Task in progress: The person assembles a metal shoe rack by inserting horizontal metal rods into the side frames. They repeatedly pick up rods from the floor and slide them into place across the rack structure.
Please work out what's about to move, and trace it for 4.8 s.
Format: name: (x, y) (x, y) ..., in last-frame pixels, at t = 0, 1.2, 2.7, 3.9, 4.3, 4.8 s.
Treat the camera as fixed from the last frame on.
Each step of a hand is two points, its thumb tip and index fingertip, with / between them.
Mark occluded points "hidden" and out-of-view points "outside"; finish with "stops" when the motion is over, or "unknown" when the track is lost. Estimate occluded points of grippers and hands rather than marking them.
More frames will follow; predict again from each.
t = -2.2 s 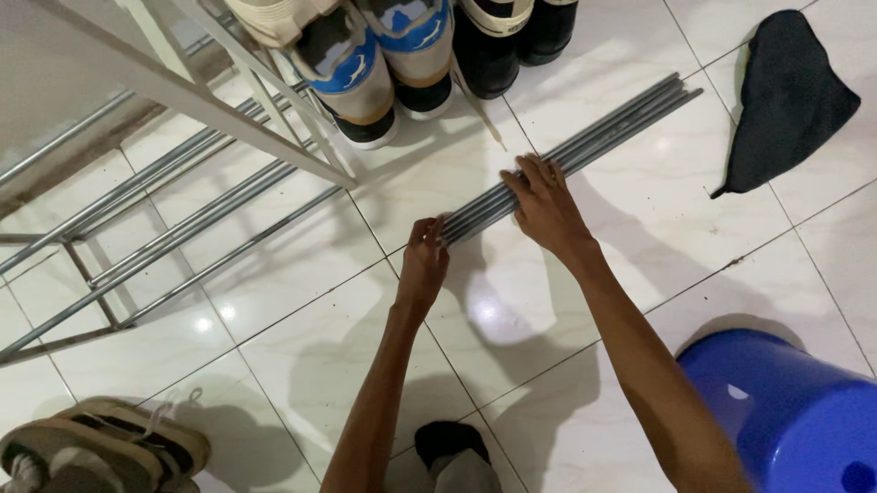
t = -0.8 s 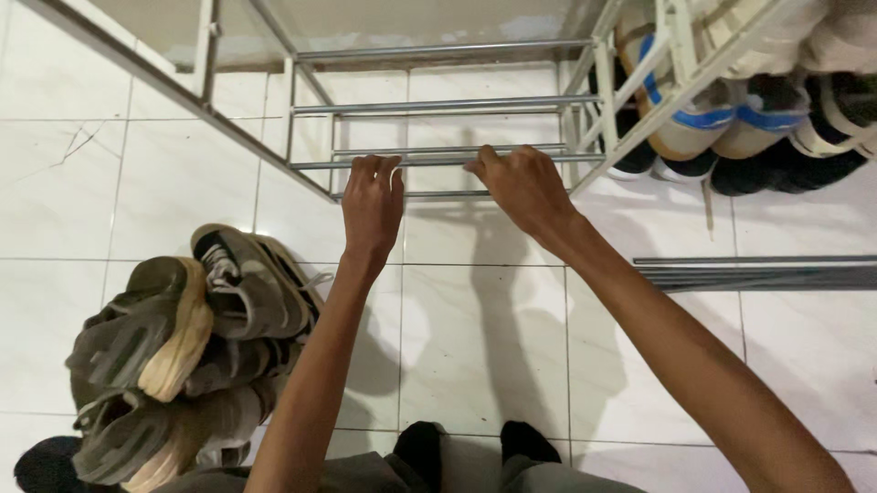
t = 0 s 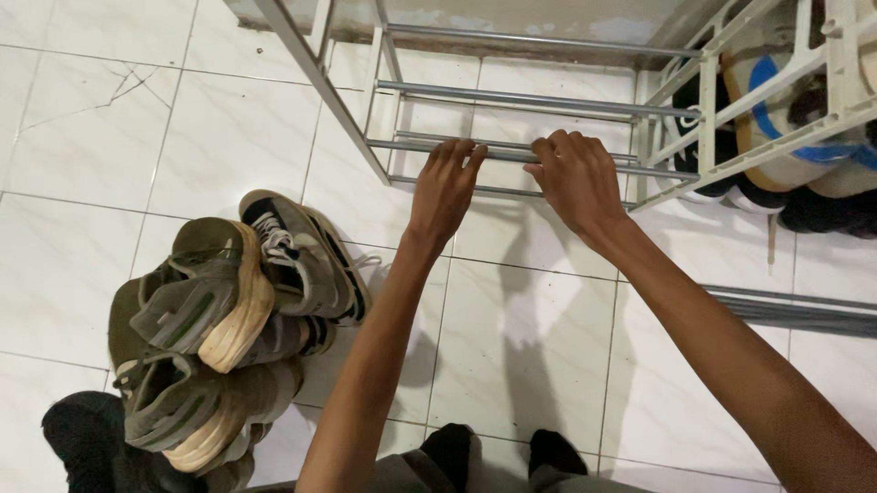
gray metal rod: (529, 159) (501, 164) (509, 163) (514, 173) stops
left hand: (470, 171)/(481, 146) (503, 175)/(505, 158) (508, 160)/(503, 155) (352, 168)/(353, 144) (355, 160)/(355, 140) (354, 167)/(360, 133)
right hand: (529, 169)/(541, 156) (521, 175)/(528, 159) (523, 164)/(529, 166) (368, 158)/(364, 142) (375, 163)/(375, 149) (372, 160)/(367, 144)

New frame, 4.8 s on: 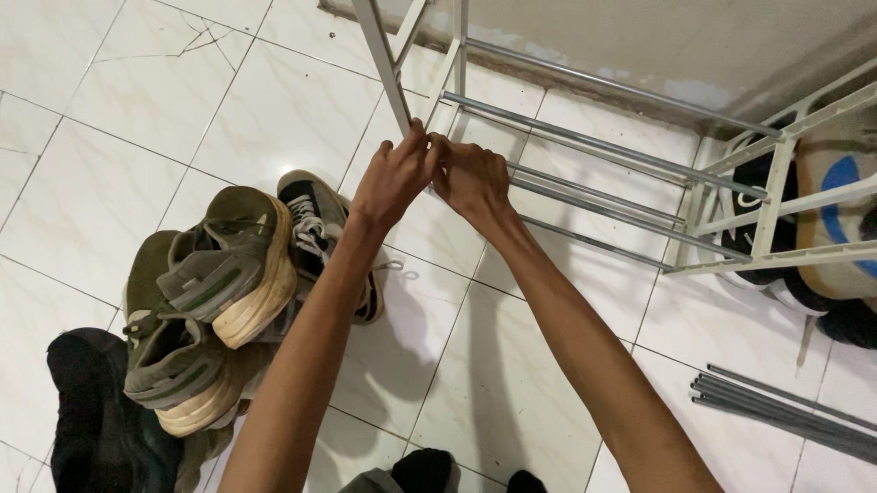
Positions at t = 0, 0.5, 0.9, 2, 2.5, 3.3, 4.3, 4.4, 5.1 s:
gray metal rod: (575, 205) (583, 195) (583, 199) (568, 184) (582, 185) (584, 191) (585, 192) (582, 191) (591, 236)
left hand: (413, 165)/(429, 133) (413, 165)/(424, 150) (415, 166)/(424, 152) (644, 209)/(659, 197) (730, 231)/(751, 218) (751, 228)/(762, 226) (742, 228)/(757, 223) (741, 229)/(756, 223) (761, 249)/(764, 237)
right hand: (433, 163)/(432, 145) (432, 166)/(441, 161) (438, 173)/(456, 170) (726, 239)/(739, 242) (765, 233)/(780, 246) (753, 228)/(778, 240) (759, 228)/(775, 238) (760, 229)/(777, 234) (760, 236)/(731, 252)

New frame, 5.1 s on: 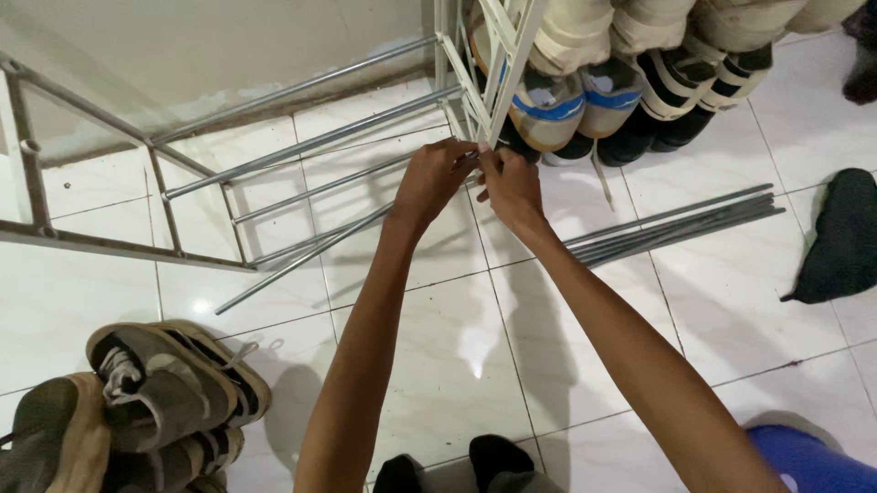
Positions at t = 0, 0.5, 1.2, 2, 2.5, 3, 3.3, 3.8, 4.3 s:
gray metal rod: (359, 229) (430, 228) (525, 235) (640, 223) (666, 223) hidden hidden hidden hidden
bundle of gray metal rods: (669, 230) (669, 230) (669, 230) (678, 222) (668, 227) (662, 229) (659, 224) (653, 222) (649, 229)
left hand: (477, 159)/(476, 148) (485, 220)/(492, 199) (533, 239)/(535, 226) (560, 260)/(566, 243) (537, 267)/(548, 248) (543, 273)/(549, 236) (543, 264)/(544, 238) (532, 260)/(536, 240) (430, 234)/(428, 212)
right hand: (481, 147)/(480, 170) (579, 162)/(567, 179) (555, 244)/(546, 216) (610, 252)/(602, 237) (641, 233)/(635, 226) (639, 226)/(635, 210) (629, 226)/(628, 219) (608, 224)/(609, 216) (488, 223)/(486, 218)

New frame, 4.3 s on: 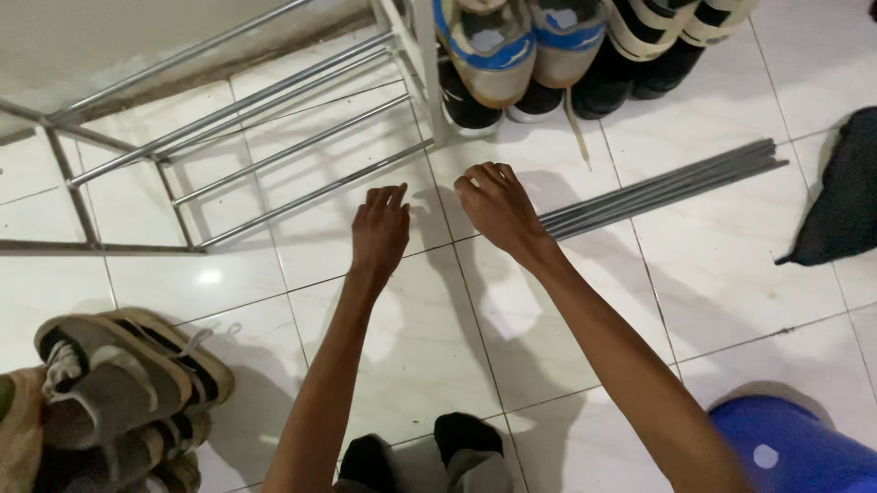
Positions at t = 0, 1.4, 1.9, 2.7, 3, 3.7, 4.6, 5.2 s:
gray metal rod: (233, 108) (301, 110) (320, 130) (314, 138) (319, 139) (315, 141) (315, 144) (302, 144)
left hand: (406, 209)/(403, 186) (166, 213)/(124, 186) (152, 221)/(106, 187) (142, 226)/(100, 195) (141, 226)/(98, 197) (161, 218)/(113, 177) (242, 171)/(242, 160) (255, 166)/(251, 148)
right hand: (464, 196)/(462, 190) (130, 187)/(123, 170) (120, 187)/(137, 179) (107, 202)/(126, 191) (110, 200)/(131, 190) (199, 172)/(205, 159) (241, 153)/(253, 148) (257, 151)/(254, 145)

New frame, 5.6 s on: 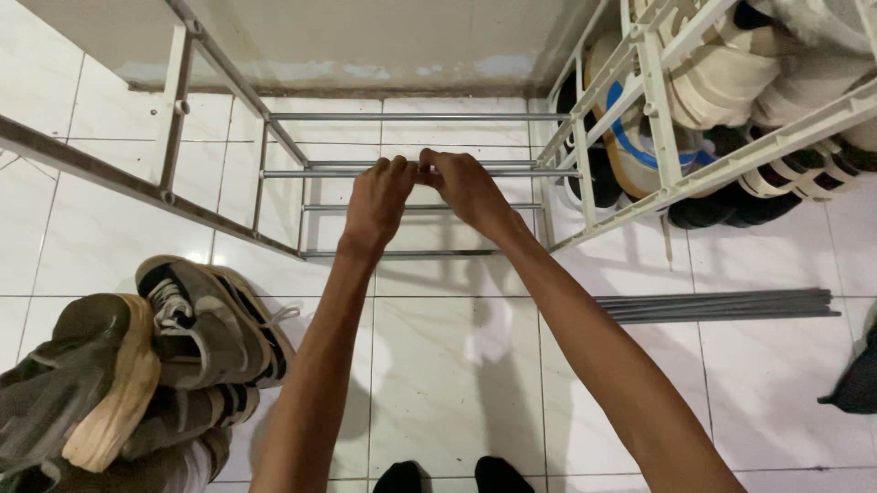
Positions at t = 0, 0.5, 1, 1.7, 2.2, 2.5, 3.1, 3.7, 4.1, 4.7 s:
gray metal rod: (421, 173) (422, 173) (424, 174) (435, 181) (446, 182) (446, 184) (450, 190) (445, 180) (433, 182) (437, 183)
left hand: (403, 182)/(409, 176) (412, 178)/(412, 166) (407, 178)/(409, 178) (321, 187)/(318, 176) (298, 240)/(277, 199) (293, 236)/(277, 198) (292, 242)/(274, 199) (287, 245)/(270, 203) (289, 243)/(268, 205) (342, 217)/(344, 204)
right hand: (418, 176)/(427, 173) (417, 177)/(430, 168) (418, 180)/(435, 178) (372, 188)/(388, 184) (293, 203)/(289, 184) (283, 200)/(290, 193) (282, 198)/(300, 194) (282, 203)/(299, 200) (286, 198)/(287, 187) (351, 169)/(366, 171)

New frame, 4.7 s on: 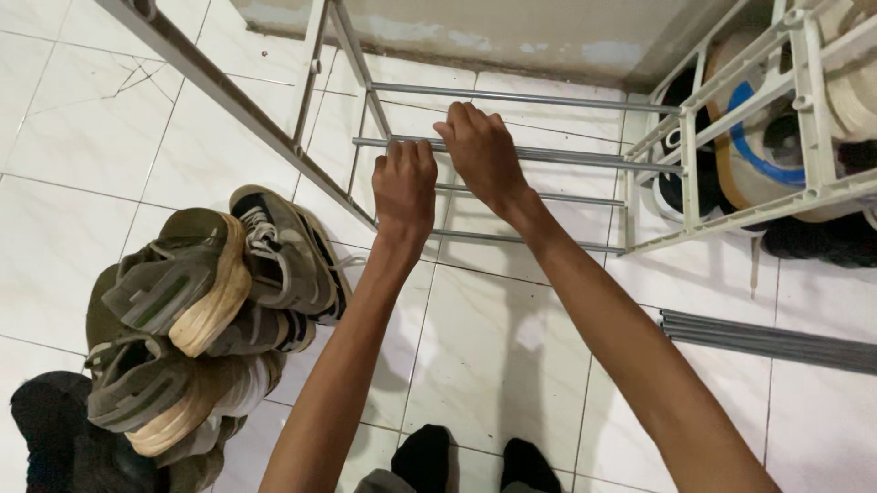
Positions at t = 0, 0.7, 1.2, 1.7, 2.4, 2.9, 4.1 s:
gray metal rod: (518, 155) (509, 150) (506, 145) (504, 141) (496, 145) (508, 143) (497, 144)
left hand: (416, 175)/(421, 162) (571, 177)/(595, 147) (607, 167)/(633, 150) (616, 163)/(634, 152) (630, 154)/(630, 148) (631, 158)/(635, 147) (629, 154)/(618, 150)
right hand: (437, 127)/(451, 131) (628, 187)/(651, 154) (629, 192)/(664, 150) (631, 197)/(663, 148) (624, 199)/(660, 142) (621, 201)/(657, 141) (613, 201)/(662, 142)

